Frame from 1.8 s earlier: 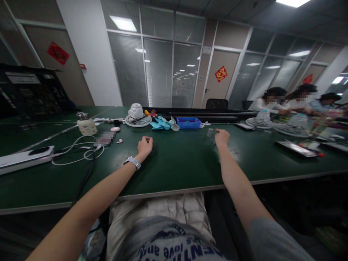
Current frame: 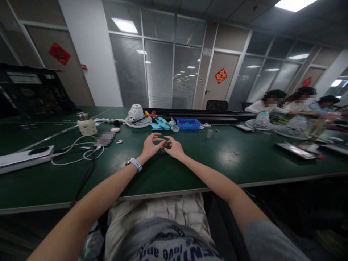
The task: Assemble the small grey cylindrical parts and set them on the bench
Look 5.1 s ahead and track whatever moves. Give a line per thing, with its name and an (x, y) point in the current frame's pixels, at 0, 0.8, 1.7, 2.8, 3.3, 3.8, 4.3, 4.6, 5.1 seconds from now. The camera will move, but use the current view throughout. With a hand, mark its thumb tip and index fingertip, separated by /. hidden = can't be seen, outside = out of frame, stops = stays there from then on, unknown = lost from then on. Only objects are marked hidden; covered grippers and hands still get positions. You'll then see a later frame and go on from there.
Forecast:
small grey translucent cylinder: (167, 144) (176, 139) (218, 141) hidden hidden (217, 138) (173, 137) (165, 145) (164, 144)
left hand: (165, 142)/(161, 135) (158, 144)/(153, 138) (149, 140)/(149, 137) (150, 141)/(151, 139) (150, 142)/(151, 139) (150, 142)/(151, 139) (160, 139)/(157, 136) (165, 141)/(163, 137) (158, 138)/(154, 135)
right hand: (162, 148)/(164, 136) (171, 140)/(175, 131) (182, 135)/(181, 129) (221, 133)/(219, 129) (220, 135)/(218, 132) (214, 140)/(220, 135) (168, 140)/(172, 133) (161, 149)/(163, 137) (159, 149)/(162, 137)

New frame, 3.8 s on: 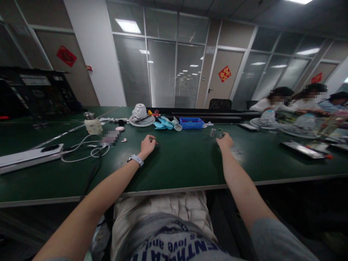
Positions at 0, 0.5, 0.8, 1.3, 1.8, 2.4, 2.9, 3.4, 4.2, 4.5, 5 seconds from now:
small grey translucent cylinder: (220, 137) (176, 136) (168, 144) (167, 143) (215, 135) (216, 139) stops
left hand: (154, 141)/(155, 138) (163, 138)/(160, 135) (169, 140)/(166, 135) (161, 137)/(158, 134) (163, 144)/(159, 140) (153, 135)/(151, 137) (154, 135)/(152, 137) stops
right hand: (217, 139)/(224, 134) (172, 139)/(174, 131) (164, 148)/(166, 136) (163, 148)/(165, 136) (212, 138)/(218, 132) (171, 142)/(168, 136) (162, 150)/(157, 146) (176, 145)/(171, 142) (218, 129)/(216, 124) (221, 133)/(218, 130) (220, 133)/(217, 130)

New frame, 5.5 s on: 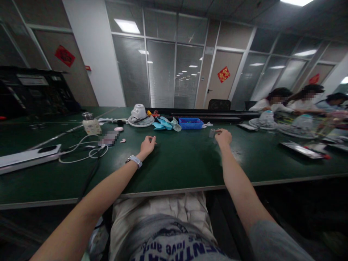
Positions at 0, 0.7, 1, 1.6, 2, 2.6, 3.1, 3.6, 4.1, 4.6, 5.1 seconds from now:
small grey translucent cylinder: (215, 139) (213, 135) (173, 139) (165, 144) (173, 139) (212, 136) (214, 139) (214, 139) (214, 139) (214, 139) (212, 136)
left hand: (155, 137)/(153, 139) (155, 137)/(154, 139) (164, 139)/(159, 133) (164, 137)/(160, 132) (163, 144)/(158, 141) (161, 141)/(158, 140) (153, 137)/(152, 138) (154, 137)/(153, 139) stops
right hand: (219, 135)/(216, 131) (207, 137)/(213, 133) (168, 142)/(171, 133) (161, 150)/(164, 136) (169, 142)/(174, 131) (212, 140)/(218, 134) (161, 148)/(156, 144) (182, 137)/(174, 134) (219, 134)/(215, 129) (216, 134)/(213, 131) (207, 137)/(210, 134)

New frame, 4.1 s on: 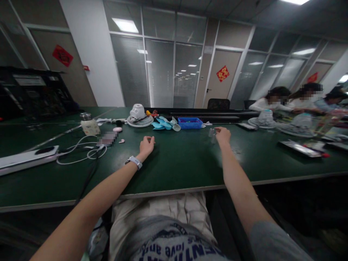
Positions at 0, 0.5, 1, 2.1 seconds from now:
small grey translucent cylinder: (214, 138) (214, 138) (211, 136) (165, 144)
left hand: (153, 137)/(152, 139) (154, 137)/(152, 139) (155, 138)/(153, 139) (164, 139)/(162, 134)
right hand: (218, 133)/(214, 129) (215, 133)/(213, 131) (206, 137)/(210, 134) (161, 149)/(163, 136)

